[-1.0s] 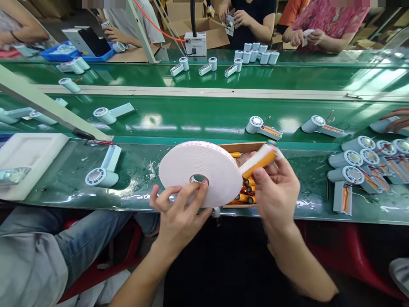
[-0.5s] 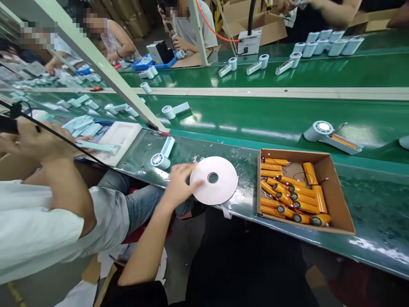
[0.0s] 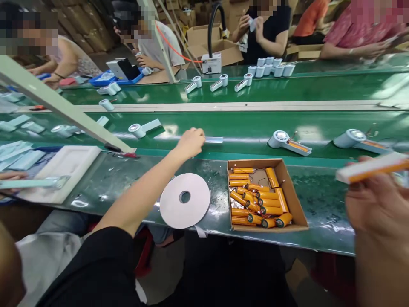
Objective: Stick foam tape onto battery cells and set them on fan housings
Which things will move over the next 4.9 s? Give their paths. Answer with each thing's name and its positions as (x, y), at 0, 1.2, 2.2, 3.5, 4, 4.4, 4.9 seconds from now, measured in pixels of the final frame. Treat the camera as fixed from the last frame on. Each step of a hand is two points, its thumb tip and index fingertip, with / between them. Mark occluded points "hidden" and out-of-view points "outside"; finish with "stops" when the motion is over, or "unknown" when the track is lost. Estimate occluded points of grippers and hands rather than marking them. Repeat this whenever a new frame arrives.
white foam tape roll: (185, 200) (185, 200) (172, 173) (207, 181) (185, 192) stops
orange battery cell: (374, 169) hidden (279, 149) (279, 149) (279, 149) (279, 149) hidden
orange battery cell: hidden hidden hidden (268, 175) (258, 155) (253, 146) (249, 138)
light blue fan housing: (206, 140) (242, 145) (269, 146) (269, 146) (269, 146) (269, 146) hidden
light blue fan housing: (143, 129) (143, 129) (143, 129) (143, 129) (143, 129) (187, 125) (244, 139)
left hand: (200, 149)/(203, 148) (223, 159)/(225, 152) (192, 201)/(173, 177) (210, 206)/(218, 192) (181, 178)/(178, 164) (190, 131)/(191, 130) (239, 138)/(238, 138)
right hand: (354, 172)/(408, 152) (248, 149)/(245, 147) (222, 276)/(233, 266) (260, 186)/(266, 169) unknown

